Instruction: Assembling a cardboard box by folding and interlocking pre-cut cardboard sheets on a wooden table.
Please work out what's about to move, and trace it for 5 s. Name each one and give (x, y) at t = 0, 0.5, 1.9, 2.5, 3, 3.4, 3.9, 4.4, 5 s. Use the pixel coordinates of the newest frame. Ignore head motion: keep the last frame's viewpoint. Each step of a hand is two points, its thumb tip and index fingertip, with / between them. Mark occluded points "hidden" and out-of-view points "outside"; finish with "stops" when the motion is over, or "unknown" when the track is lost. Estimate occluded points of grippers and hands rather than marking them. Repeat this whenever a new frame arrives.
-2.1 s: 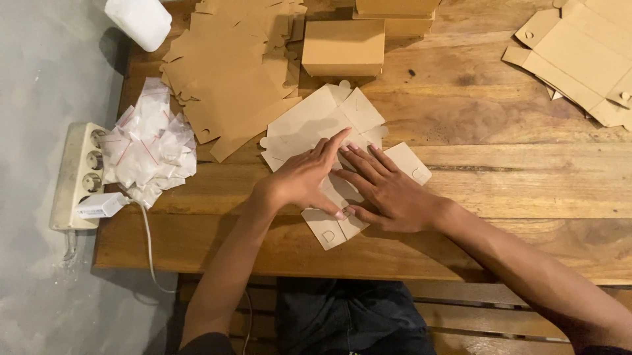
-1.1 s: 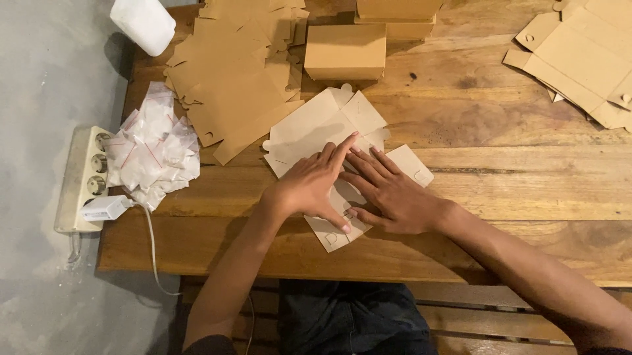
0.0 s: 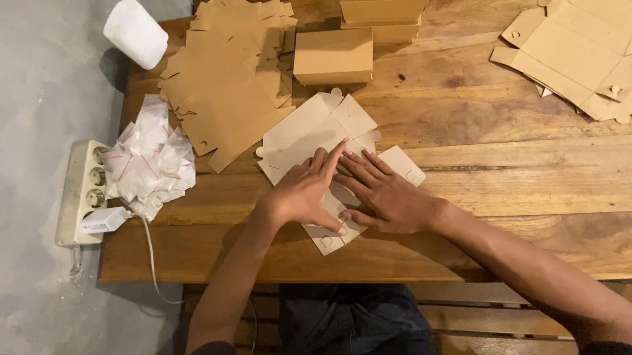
die-cut cardboard box blank: (334, 172) (334, 172) (348, 173) (348, 174) (346, 175) (350, 177) (344, 176) (342, 174) (345, 189)
left hand: (340, 236)/(345, 142) (340, 234)/(342, 140) (353, 261)/(357, 228) (338, 239)/(355, 212) (363, 254)/(360, 212) (352, 229)/(358, 230) (383, 197)/(376, 156) (388, 181)/(383, 141) (380, 212)/(372, 155)
right hand: (343, 218)/(330, 178) (343, 217)/(331, 179) (425, 188)/(404, 183) (411, 191)/(394, 181) (412, 213)/(403, 180) (428, 163)/(429, 152) (420, 166)/(426, 172) (404, 177)/(391, 183) (402, 165)/(388, 131)

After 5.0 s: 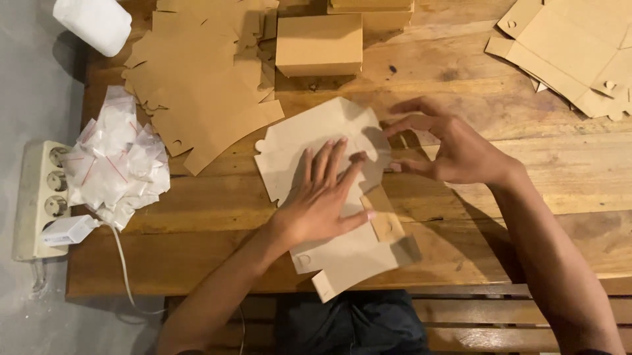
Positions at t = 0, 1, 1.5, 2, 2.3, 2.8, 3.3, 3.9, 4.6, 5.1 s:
die-cut cardboard box blank: (334, 193) (345, 197) stops
left hand: (372, 218)/(362, 156) (373, 222)/(377, 160) (374, 222)/(362, 177) (374, 223)/(384, 159) (373, 223)/(382, 159) (375, 223)/(370, 170) (374, 223)/(383, 160) (375, 225)/(384, 157) (374, 222)/(379, 158) (374, 223)/(385, 158)
right hand: (395, 169)/(380, 132) (382, 234)/(356, 116) (379, 253)/(343, 136) (387, 214)/(374, 96) (385, 224)/(364, 107) (381, 255)/(342, 141) (388, 230)/(364, 108) (380, 226)/(364, 106) (378, 263)/(340, 144) (384, 220)/(371, 102)

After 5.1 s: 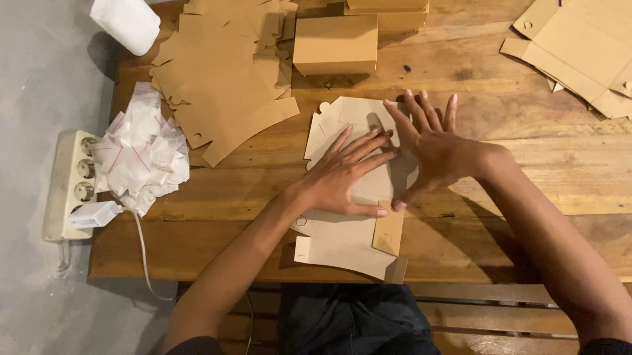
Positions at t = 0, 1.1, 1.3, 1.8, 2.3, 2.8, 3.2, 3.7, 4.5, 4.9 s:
left hand: (385, 215)/(398, 153) (298, 200)/(297, 178) (304, 206)/(298, 182) (303, 215)/(300, 188) (307, 224)/(306, 182) (325, 184)/(328, 185) (320, 210)/(316, 169) (322, 233)/(324, 174) (320, 193)/(322, 167) (321, 188)/(322, 169)
right hand: (396, 214)/(385, 98) (391, 261)/(343, 155) (392, 248)/(343, 151) (394, 202)/(358, 152) (337, 196)/(328, 165) (333, 195)/(330, 160) stops

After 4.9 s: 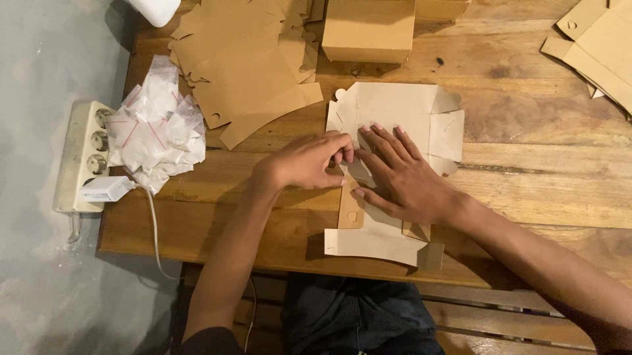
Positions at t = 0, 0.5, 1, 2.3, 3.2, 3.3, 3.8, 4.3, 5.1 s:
left hand: (341, 181)/(343, 161) (338, 221)/(345, 166) (338, 219)/(346, 164) (338, 218)/(344, 166) (342, 201)/(344, 162) (342, 191)/(343, 162) (342, 200)/(344, 163) (338, 227)/(346, 167) (340, 191)/(343, 163)

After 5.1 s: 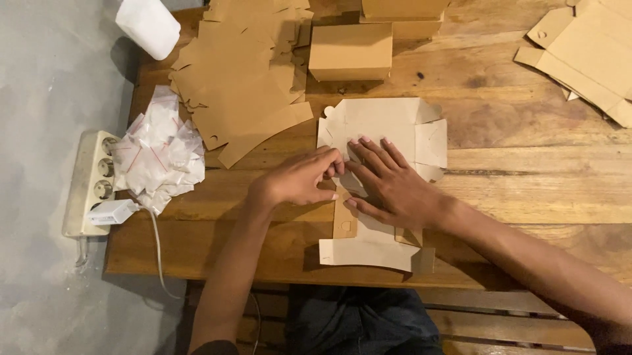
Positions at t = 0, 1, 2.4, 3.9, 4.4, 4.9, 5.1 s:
die-cut cardboard box blank: (375, 185) (383, 178) (372, 194) (368, 194) (372, 197) (367, 195) (357, 196)
left hand: (333, 202)/(334, 175) (333, 207)/(339, 199) (323, 154)/(315, 145) (347, 164)/(330, 145) (390, 186)/(360, 133) (401, 208)/(395, 157) (396, 209)/(397, 174)
right hand: (349, 203)/(340, 164) (453, 191)/(434, 189) (435, 162)/(429, 153) (407, 150)/(409, 139) (399, 151)/(400, 129) (406, 147)/(404, 126) (436, 167)/(422, 96)

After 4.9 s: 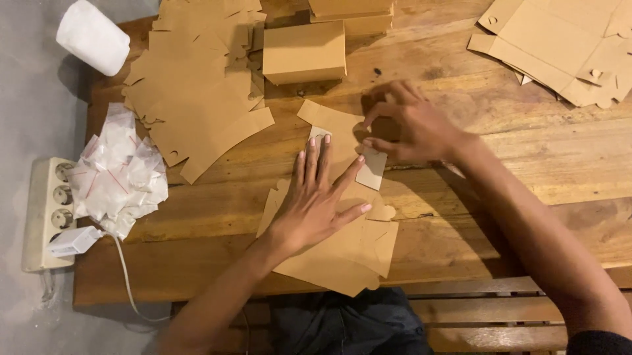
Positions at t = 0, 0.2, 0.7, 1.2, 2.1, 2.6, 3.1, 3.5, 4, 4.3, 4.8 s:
die-cut cardboard box blank: (336, 197) (325, 200) (321, 201) stops
left hand: (369, 208)/(360, 157) (364, 210)/(363, 174) (349, 198)/(362, 176) stops
right hand: (370, 146)/(366, 124) (401, 164)/(382, 93) (366, 201)/(358, 95) (370, 197)/(360, 91) (353, 216)/(340, 115) (386, 176)/(382, 84) (369, 198)/(358, 99) (351, 219)/(343, 114) (376, 190)/(379, 83) (391, 177)/(394, 68) (376, 188)/(374, 83)

